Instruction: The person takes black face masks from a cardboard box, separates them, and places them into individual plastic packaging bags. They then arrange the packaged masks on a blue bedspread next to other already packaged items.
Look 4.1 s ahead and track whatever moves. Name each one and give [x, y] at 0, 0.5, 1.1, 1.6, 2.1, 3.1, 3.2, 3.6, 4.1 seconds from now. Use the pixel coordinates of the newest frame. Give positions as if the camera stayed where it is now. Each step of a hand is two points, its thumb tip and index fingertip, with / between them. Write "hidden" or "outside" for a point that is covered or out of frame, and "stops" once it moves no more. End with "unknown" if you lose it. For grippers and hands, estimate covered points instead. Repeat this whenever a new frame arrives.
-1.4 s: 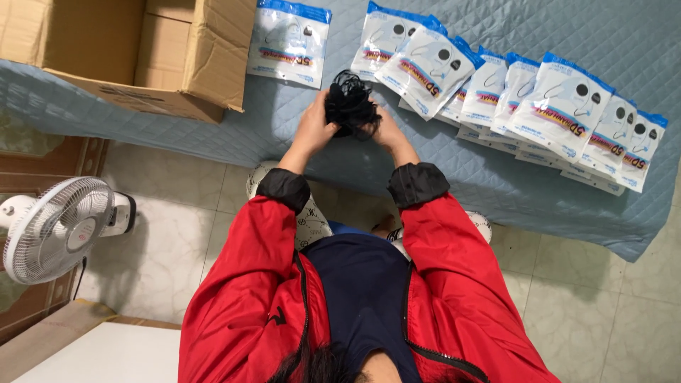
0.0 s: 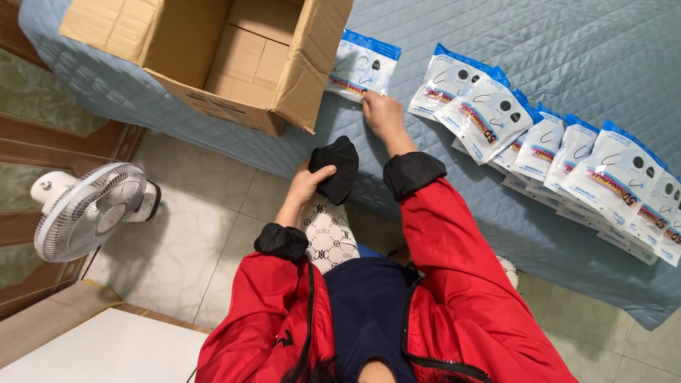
stack of black face masks: [337, 170] [361, 173] [368, 182] [369, 176] [360, 170] [377, 185] [375, 184] hidden hidden
white and blue plastic mask bag: [362, 68] [371, 120] [398, 146] [405, 150] [398, 138] [411, 159] [405, 156] [401, 148] [387, 83]
left hand: [340, 166]/[331, 158] [364, 169]/[360, 144] [366, 181]/[359, 146] [371, 168]/[361, 157] [365, 161]/[345, 154] [382, 159]/[382, 172] [375, 160]/[375, 165] [374, 167]/[373, 156] [372, 122]/[371, 107]
right hand: [364, 102]/[364, 99] [378, 150]/[383, 151] [395, 168]/[399, 172] [386, 183]/[391, 185] [385, 180]/[390, 181] [380, 161]/[389, 167] [379, 165]/[389, 171] [377, 177]/[385, 179] [424, 229]/[410, 223]

